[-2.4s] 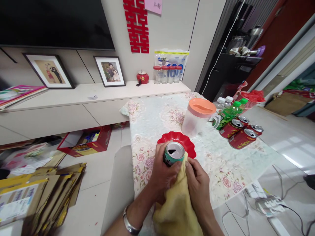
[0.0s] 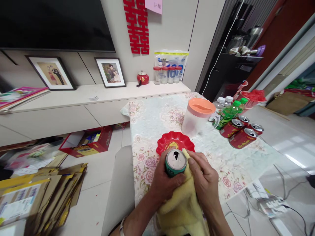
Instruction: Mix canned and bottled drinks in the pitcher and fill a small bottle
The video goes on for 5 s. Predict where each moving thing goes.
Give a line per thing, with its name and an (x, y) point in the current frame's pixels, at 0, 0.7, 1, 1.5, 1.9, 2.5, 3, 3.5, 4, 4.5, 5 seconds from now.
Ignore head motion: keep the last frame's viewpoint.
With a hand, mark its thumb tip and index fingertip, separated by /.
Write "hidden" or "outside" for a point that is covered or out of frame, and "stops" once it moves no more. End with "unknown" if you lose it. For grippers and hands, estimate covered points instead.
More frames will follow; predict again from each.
small green drink can: (175, 164) (172, 162) (176, 169) (175, 167) (178, 171) (171, 161) (177, 168) (175, 165) (175, 166) (176, 170) (175, 165)
left hand: (185, 176)/(175, 151) (177, 168)/(172, 150) (181, 180)/(178, 152) (178, 178)/(171, 151) (180, 183)/(178, 159) (175, 168)/(166, 151) (178, 180)/(176, 157) (180, 173)/(174, 151) (183, 177)/(173, 150) (182, 180)/(176, 155) (178, 172)/(170, 153)
right hand: (189, 159)/(185, 152) (183, 165)/(178, 162) (190, 162)/(185, 157) (187, 159)/(180, 158) (190, 157)/(184, 155) (183, 166)/(178, 165) (188, 155)/(182, 155) (186, 160)/(181, 162) (190, 166)/(187, 156) (184, 158)/(179, 158) (187, 166)/(182, 163)

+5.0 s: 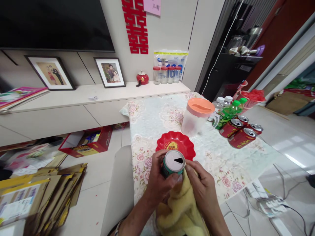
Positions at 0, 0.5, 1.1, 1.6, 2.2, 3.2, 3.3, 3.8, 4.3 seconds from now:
small green drink can: (174, 165) (177, 170) (174, 165) (179, 169) (172, 164) (172, 165) (170, 163) (160, 154) (173, 159)
yellow cloth: (180, 211) (184, 209) (180, 212) (183, 207) (178, 209) (176, 210) (177, 210) (168, 216) (187, 199)
left hand: (177, 172)/(169, 153) (188, 184)/(176, 156) (179, 176)/(173, 153) (183, 182)/(176, 155) (179, 173)/(172, 151) (175, 174)/(169, 151) (174, 171)/(166, 149) (162, 160)/(153, 140) (178, 166)/(168, 150)
right hand: (186, 166)/(181, 162) (190, 158)/(184, 158) (186, 167)/(180, 164) (191, 160)/(185, 157) (185, 167)/(179, 164) (183, 165)/(178, 164) (182, 166)/(176, 165) (160, 177)/(156, 183) (188, 166)/(182, 165)

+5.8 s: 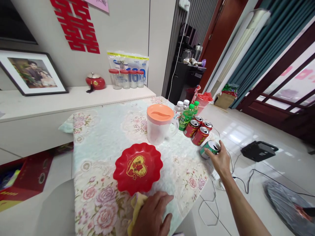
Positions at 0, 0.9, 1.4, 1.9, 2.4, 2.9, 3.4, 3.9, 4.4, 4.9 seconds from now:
yellow cloth: (136, 211) (131, 215) outside hidden hidden hidden hidden hidden hidden hidden
left hand: (162, 213)/(172, 198) (167, 212)/(168, 213) (128, 205)/(134, 203) (128, 203)/(134, 196) (109, 216)/(85, 202) (109, 212)/(90, 191) (109, 212)/(90, 192) (109, 214)/(92, 194) (119, 203)/(115, 180) (151, 145)/(141, 120)
right hand: (206, 147)/(219, 140) (209, 158)/(220, 150) (179, 165)/(178, 159) (151, 198)/(146, 195) (150, 203)/(156, 181) (155, 194)/(163, 169) (156, 195)/(164, 171) (154, 197)/(162, 170) (145, 201)/(141, 181) (166, 111)/(168, 111)

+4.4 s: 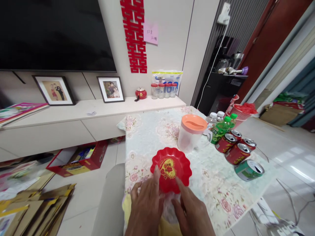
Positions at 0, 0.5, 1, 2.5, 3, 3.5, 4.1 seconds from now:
orange pitcher lid: (194, 123) (193, 123) (191, 124) (198, 111) (182, 154) (172, 155) (179, 172)
translucent plastic pitcher: (190, 138) (190, 138) (188, 137) (196, 132) (193, 136) stops
left hand: (156, 190)/(158, 170) (183, 150)/(176, 126) (200, 136)/(177, 115) (201, 143)/(185, 122) (174, 148)/(177, 145) (165, 165)/(171, 159) (159, 169)/(160, 159)
right hand: (179, 197)/(176, 178) (200, 121)/(201, 121) (192, 125)/(196, 122) (199, 115)/(204, 118) (182, 158)/(181, 163) (188, 150)/(181, 157) (184, 169)/(183, 163)

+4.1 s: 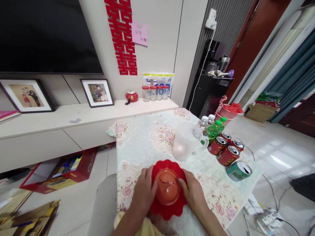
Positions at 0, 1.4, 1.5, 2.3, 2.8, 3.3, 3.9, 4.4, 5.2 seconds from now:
small green drink can: (239, 171) (231, 180) (228, 180) (214, 188) (194, 189) (173, 163) (180, 125) (181, 129) (183, 132)
translucent plastic pitcher: (186, 144) (186, 144) (188, 143) (190, 153) (185, 150) stops
red scalloped plate: (168, 189) (170, 198) stops
left hand: (154, 179)/(154, 167) (177, 148)/(184, 138) (181, 142)/(189, 136) (183, 151)/(186, 152) (202, 218)/(188, 168) (177, 177)/(168, 150) (180, 137)/(177, 121) (177, 139)/(178, 126) (175, 140)/(180, 128)
right hand: (179, 177)/(178, 171) (222, 179)/(241, 172) (219, 181)/(238, 172) (206, 193)/(224, 173) (185, 203)/(199, 164) (211, 171)/(211, 164) (202, 175)/(202, 173) stops

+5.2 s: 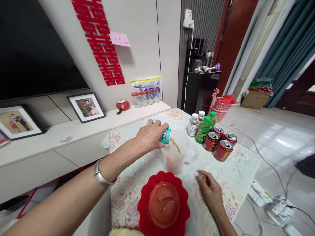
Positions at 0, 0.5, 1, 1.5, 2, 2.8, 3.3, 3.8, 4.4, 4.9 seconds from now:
small green drink can: (164, 136) (168, 137) (170, 138) (170, 138) (172, 138) (178, 134) (120, 135) (118, 176) stops
red drink can: (223, 150) (223, 150) (223, 150) (223, 150) (223, 150) (223, 150) (223, 150) (225, 150) (217, 172) (168, 197)
left hand: (162, 144)/(166, 131) (162, 145)/(169, 132) (163, 144)/(170, 133) (163, 139)/(170, 133) (169, 134)/(173, 134) (177, 143)/(181, 128) (132, 136)/(121, 125) (126, 177)/(120, 167) (150, 204)/(142, 179) (180, 222)/(173, 183)
right hand: (198, 176)/(199, 173) (198, 176)/(199, 173) (199, 176)/(199, 173) (199, 176)/(199, 173) (199, 176)/(199, 173) (202, 174)/(203, 171) (216, 155)/(234, 152) (214, 151)/(222, 154) (206, 181)/(216, 181) (172, 225)/(169, 183)

